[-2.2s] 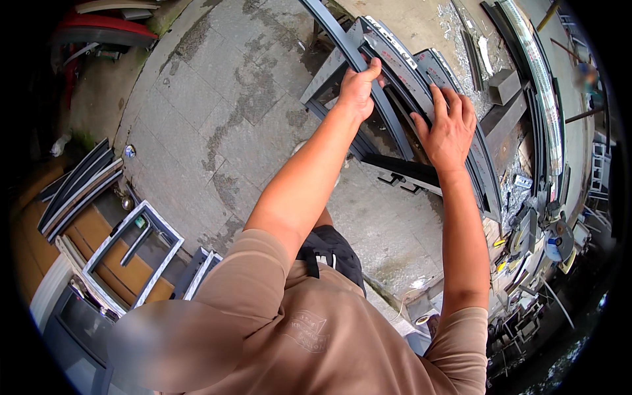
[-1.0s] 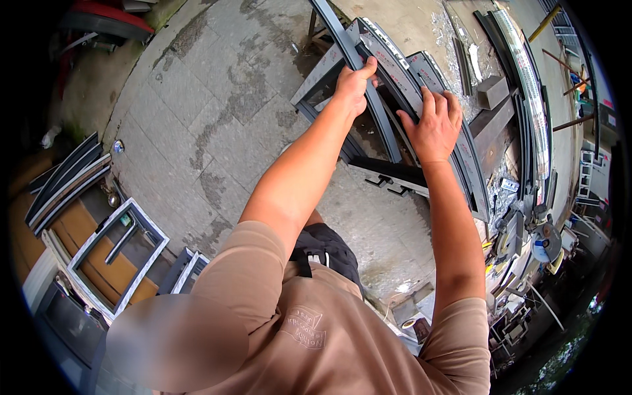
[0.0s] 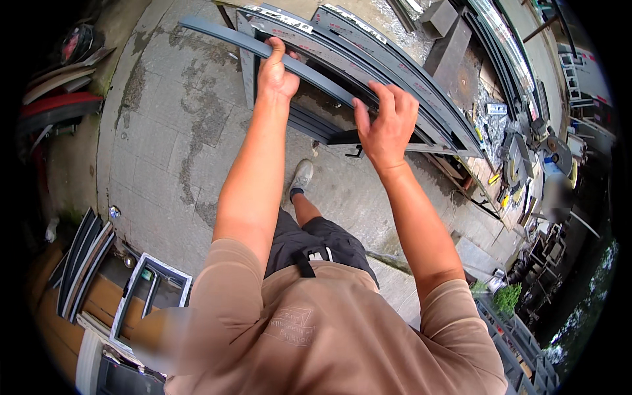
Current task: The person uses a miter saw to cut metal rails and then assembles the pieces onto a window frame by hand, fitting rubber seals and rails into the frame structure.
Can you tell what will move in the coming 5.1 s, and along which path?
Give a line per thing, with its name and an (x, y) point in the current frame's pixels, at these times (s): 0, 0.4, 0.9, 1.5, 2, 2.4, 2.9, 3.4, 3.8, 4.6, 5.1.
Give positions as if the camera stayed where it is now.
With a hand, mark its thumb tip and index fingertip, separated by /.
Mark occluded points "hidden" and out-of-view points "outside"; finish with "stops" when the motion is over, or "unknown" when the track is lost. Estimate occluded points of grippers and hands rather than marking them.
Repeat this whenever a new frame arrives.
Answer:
gray metal rail: (276, 56) (274, 63) (271, 62) (271, 63) (271, 64) (273, 63) (280, 76) (264, 156) (279, 138) (289, 127) (291, 123)
large aluminum window frame with handle: (321, 99) (335, 103) (338, 107) (334, 104) (336, 103) (337, 101) (331, 100) (333, 96) stops
left hand: (274, 37)/(277, 36) (260, 35)/(269, 32) (251, 33)/(264, 30) (253, 31)/(264, 30) (252, 30)/(263, 29) (252, 29)/(266, 29) (265, 45)/(276, 38) (271, 156)/(282, 151) (273, 180)/(278, 178) (289, 179)/(290, 177) (286, 180)/(288, 179)
right hand: (357, 103)/(370, 86) (423, 139)/(410, 131) (416, 134)/(407, 130) (415, 132)/(404, 127) (418, 131)/(407, 127) (419, 131)/(407, 126) (399, 135)/(391, 127) (296, 185)/(299, 170) (299, 160)/(302, 150) (298, 132)/(298, 124) (297, 129)/(298, 121)

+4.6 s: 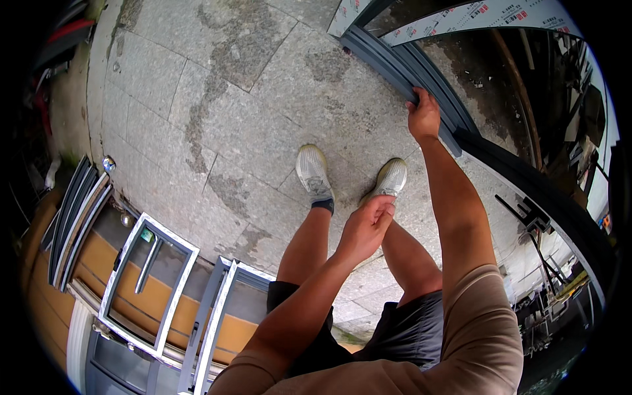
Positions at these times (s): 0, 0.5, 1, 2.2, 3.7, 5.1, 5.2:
large aluminum window frame with handle: (484, 74) (484, 74) (484, 74) (484, 74) (484, 74) (545, 40) (549, 38)
left hand: (391, 210)/(391, 200) (385, 210)/(387, 201) (379, 209)/(380, 200) (377, 219)/(378, 208) (322, 315)/(328, 289) unknown
right hand: (411, 103)/(416, 89) (409, 96)/(415, 83) (406, 93)/(413, 85) (385, 189)/(392, 182) unknown

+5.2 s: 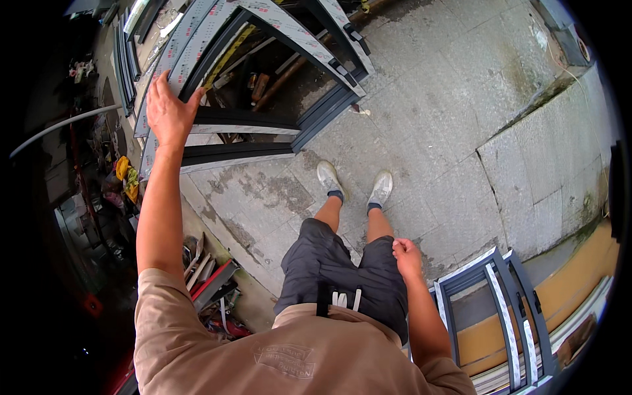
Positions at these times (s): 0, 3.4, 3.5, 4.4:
gray metal rail: (326, 120) (327, 123) (326, 122) (213, 40)
large aluminum window frame with handle: (252, 97) hidden (242, 94) (242, 76)
right hand: (397, 243)/(397, 243) (321, 128)/(321, 127) (313, 128)/(313, 124) (229, 12)/(223, 25)

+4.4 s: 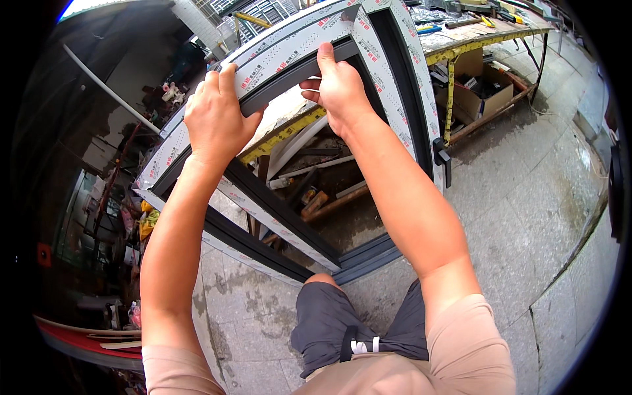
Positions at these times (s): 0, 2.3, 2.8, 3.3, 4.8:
gray metal rail: (294, 75) (397, 292) stops
gray metal rail: hidden (378, 258) (376, 256) (363, 238) hidden
large aluminum window frame with handle: (301, 168) hidden hidden hidden (272, 198)
right hand: (326, 42)/(311, 68) (376, 267)/(375, 267) (374, 266)/(374, 266) (362, 256)/(367, 248) (253, 94)/(244, 90)

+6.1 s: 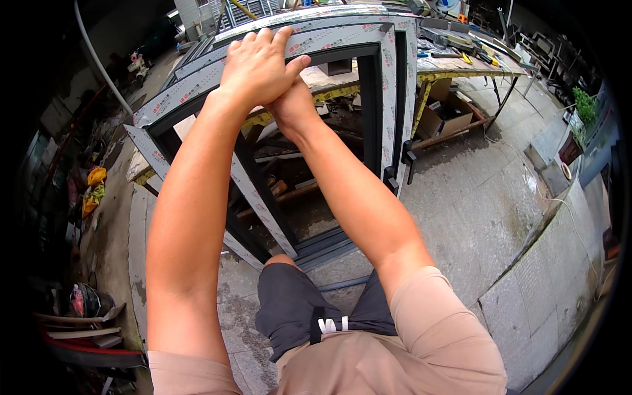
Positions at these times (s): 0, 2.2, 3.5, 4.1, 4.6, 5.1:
gray metal rail: hidden (397, 183) (314, 67) (307, 53) stops
large aluminum window frame with handle: (286, 153) hidden (327, 177) (289, 208) (283, 209) (280, 210)
right hand: (264, 66)/(258, 60) (374, 200)/(377, 183) (328, 57)/(323, 62) (327, 41)/(322, 45) (325, 39)/(317, 42) (323, 40)/(315, 43)

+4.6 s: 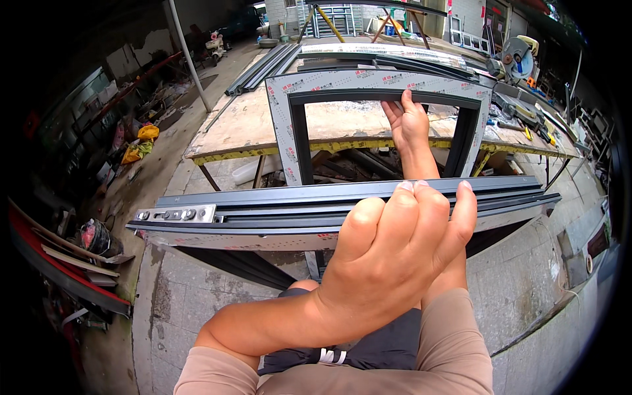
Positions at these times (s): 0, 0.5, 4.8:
gray metal rail: (385, 96) (384, 97) (354, 247)
large aluminum window frame with handle: (346, 252) (343, 252) (392, 201)
left hand: (434, 227)/(454, 191) (430, 228)/(450, 189) (389, 118)/(381, 80)
right hand: (408, 90)/(400, 90) (406, 91)/(398, 90) (362, 256)/(362, 248)

